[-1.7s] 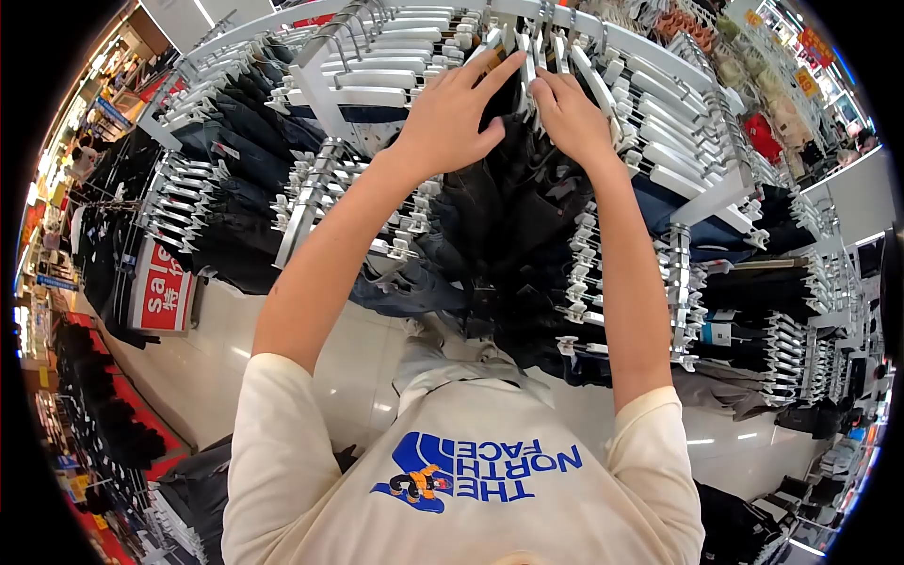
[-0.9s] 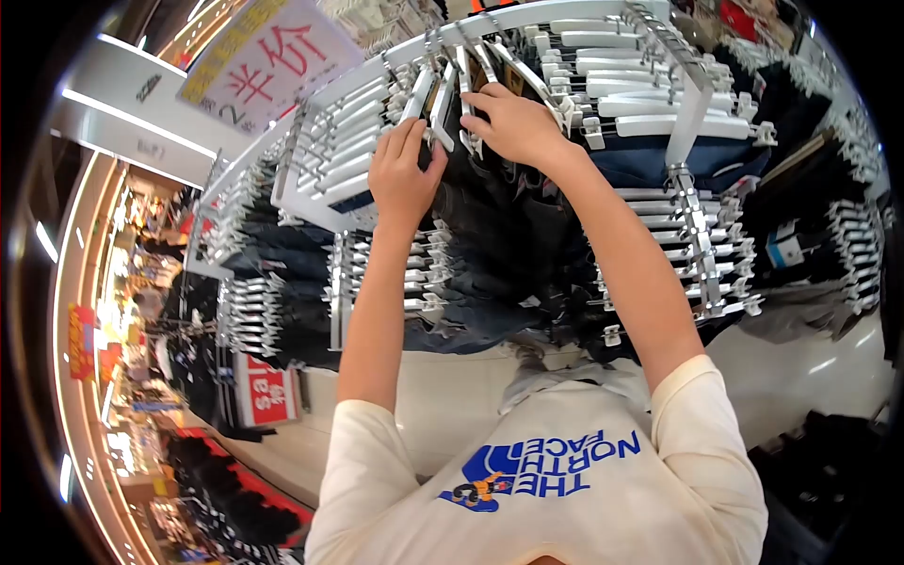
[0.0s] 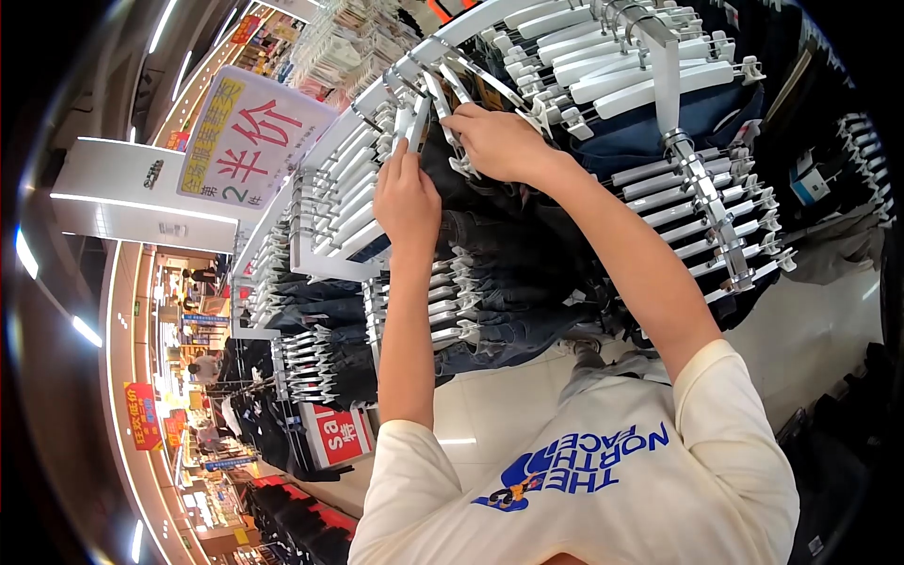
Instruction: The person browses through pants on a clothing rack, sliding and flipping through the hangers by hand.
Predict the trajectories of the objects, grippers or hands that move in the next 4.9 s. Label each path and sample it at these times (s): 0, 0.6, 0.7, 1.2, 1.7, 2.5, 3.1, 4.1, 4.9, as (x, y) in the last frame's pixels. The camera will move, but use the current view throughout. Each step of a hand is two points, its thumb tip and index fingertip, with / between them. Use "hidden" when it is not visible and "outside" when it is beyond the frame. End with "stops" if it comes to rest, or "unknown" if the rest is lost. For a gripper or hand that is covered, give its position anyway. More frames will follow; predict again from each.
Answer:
dark grey jeans on white hanger: (487, 198) (501, 207) (501, 207) (503, 200) (492, 219) (481, 189) (493, 229) (516, 188) (545, 229)
black jeans on white hanger: (455, 177) (473, 226) (472, 225) (463, 190) (460, 213) (465, 215) (470, 231) (500, 226) (500, 226)
left hand: (415, 167)/(415, 157) (461, 152)/(458, 125) (458, 153)/(456, 125) (430, 168)/(427, 145) (436, 170)/(412, 118) (454, 184)/(439, 135) (455, 182)/(427, 119) (451, 189)/(448, 134) (461, 200)/(446, 157)
right hand: (465, 134)/(450, 122) (472, 135)/(459, 95) (474, 136)/(463, 98) (480, 136)/(468, 102) (442, 159)/(453, 106) (493, 113)/(491, 86) (442, 167)/(444, 147) (629, 356)/(614, 334) (725, 424)/(737, 395)

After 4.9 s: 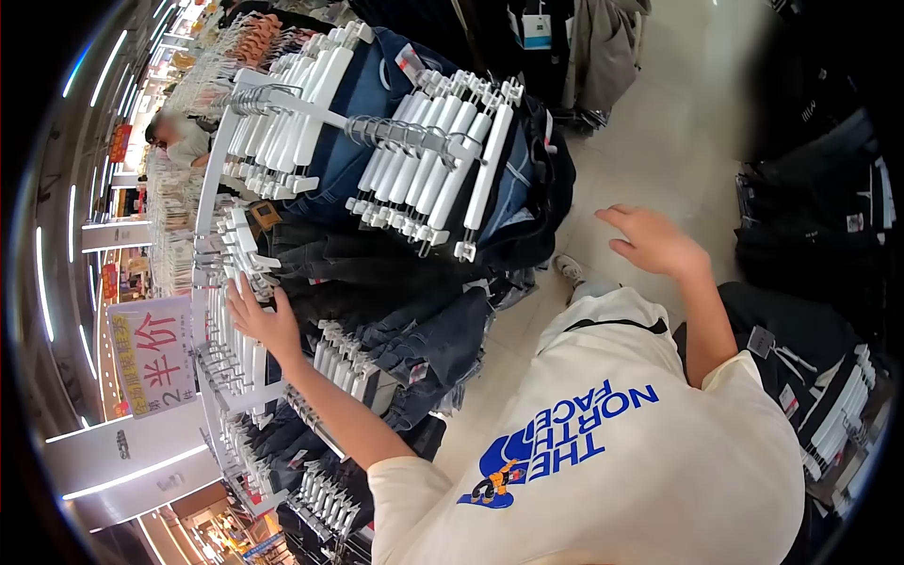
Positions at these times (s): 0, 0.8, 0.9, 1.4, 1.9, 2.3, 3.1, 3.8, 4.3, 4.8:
navy pants on white clip hanger: (489, 167) (491, 173) (489, 169) (495, 154) (505, 150) (530, 157) (524, 156) (465, 178) (589, 89) (637, 61)
left hand: (279, 289)/(249, 271) (476, 222)/(462, 211) (471, 218)/(459, 210) (490, 188)/(465, 194) (501, 185)/(473, 210) (519, 191)/(493, 206) (521, 190)/(491, 196) (500, 180)/(444, 180) unknown
right hand: (615, 244)/(598, 216) (661, 311)/(652, 280) (659, 307)/(648, 276) (705, 263)/(691, 236) (721, 222)/(704, 198) (718, 210)/(698, 191) (666, 185)/(645, 165) (575, 140)/(559, 132) (598, 61)/(586, 59) (601, 53)/(594, 50)

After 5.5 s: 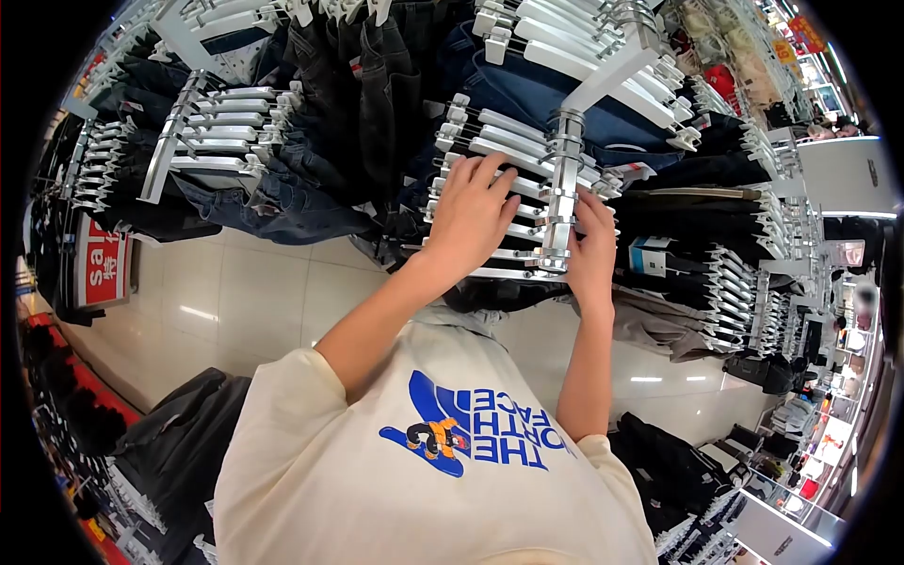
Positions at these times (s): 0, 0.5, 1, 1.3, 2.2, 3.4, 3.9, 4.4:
blue jeans on white clip hanger: (568, 103) (568, 103) (568, 103) (568, 103) (568, 103) (568, 103) outside outside
black pants on white clip hanger: (523, 130) (523, 130) (523, 130) (523, 130) (523, 130) (527, 31) outside outside
left hand: (512, 199)/(514, 173) (513, 184)/(516, 149) (510, 193)/(515, 171) (503, 192)/(508, 170) (495, 195)/(501, 168) (496, 34)/(501, 3) unknown
right hand: (569, 222)/(569, 197) (572, 207)/(576, 181) (565, 216)/(568, 190) (565, 226)/(567, 203) (563, 230)/(569, 194) (581, 113)/(595, 51) outside outside

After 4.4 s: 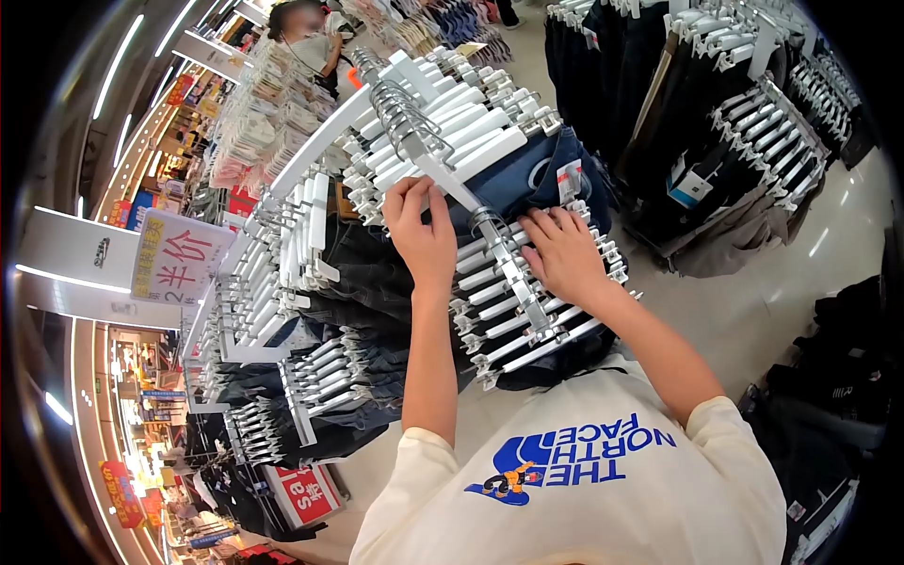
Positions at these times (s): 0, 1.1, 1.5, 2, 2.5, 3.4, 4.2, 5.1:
blue jeans on white clip hanger: (494, 181) (471, 191) (471, 191) (450, 197) (451, 187) stops
left hand: (436, 190)/(430, 182) (404, 168)/(397, 168) (410, 167)/(407, 158) (398, 176)/(394, 168) (378, 149)/(368, 140) (374, 148)/(375, 149) (377, 153)/(370, 146) (372, 149)/(367, 150)
right hand: (526, 250)/(525, 218) (514, 250)/(510, 214) (513, 251)/(508, 214) (495, 199)/(482, 186) (423, 123)/(427, 105) (422, 87)/(418, 80) (430, 99)/(426, 87) (411, 114)/(418, 99)

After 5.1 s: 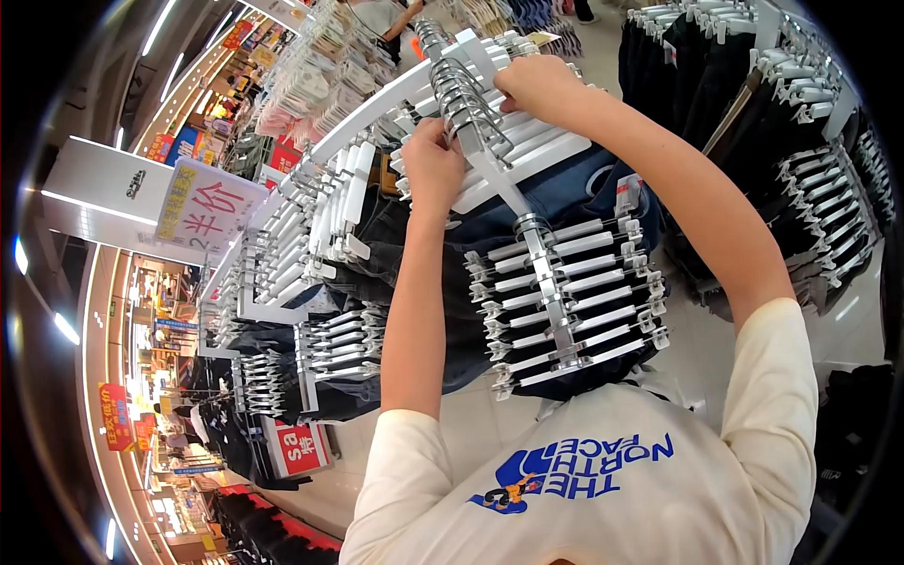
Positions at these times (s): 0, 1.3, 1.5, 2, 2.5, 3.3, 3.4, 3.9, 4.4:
left hand: (459, 134)/(453, 133) (464, 157)/(457, 156) (470, 165)/(467, 165) (471, 164)/(470, 165) (460, 160)/(459, 161) (458, 162)/(454, 168) (458, 163)/(453, 167) (476, 191)/(456, 180) (471, 199)/(455, 182)
right hand: (505, 106)/(514, 91) (515, 130)/(521, 121) (514, 133)/(521, 122) (517, 128)/(524, 114) (505, 118)/(518, 107) (517, 121)/(525, 108) (517, 123)/(521, 108) (515, 142)/(525, 124) (508, 134)/(527, 118)

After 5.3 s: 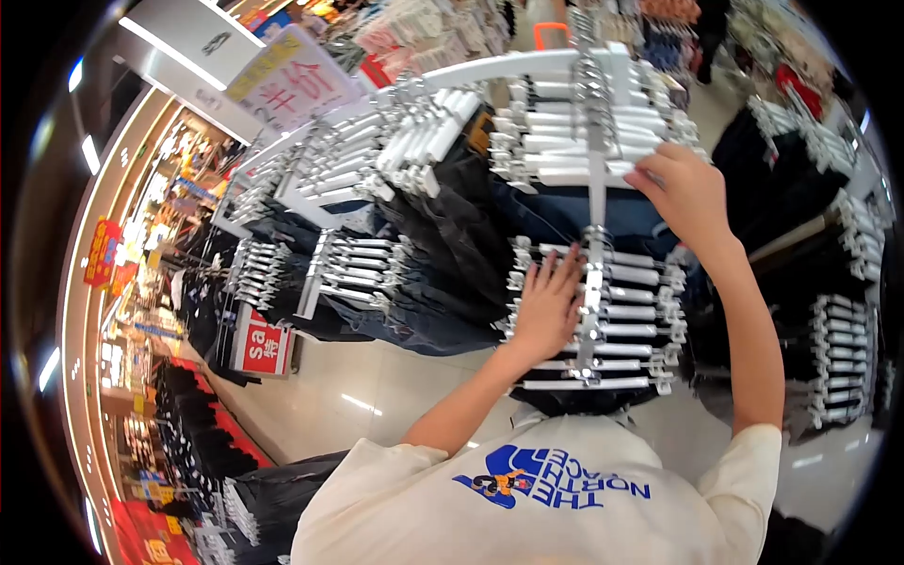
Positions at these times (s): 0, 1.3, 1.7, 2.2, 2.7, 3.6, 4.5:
blue jeans on white clip hanger: (579, 209) (581, 175) stops
black pants on white clip hanger: (572, 253) (561, 233) (564, 238) (553, 207) stops
left hand: (577, 302)/(581, 261) (569, 305)/(569, 261) (563, 293)/(564, 255) (564, 300)/(557, 264) (545, 282)/(536, 248) (520, 268)/(509, 243) (513, 260)/(496, 220)
right hand: (632, 175)/(644, 171) (619, 241)/(632, 238) (615, 246)/(621, 238) (609, 255)/(612, 246) (599, 233)/(602, 222) (583, 239)/(583, 223) (574, 242)/(571, 220)

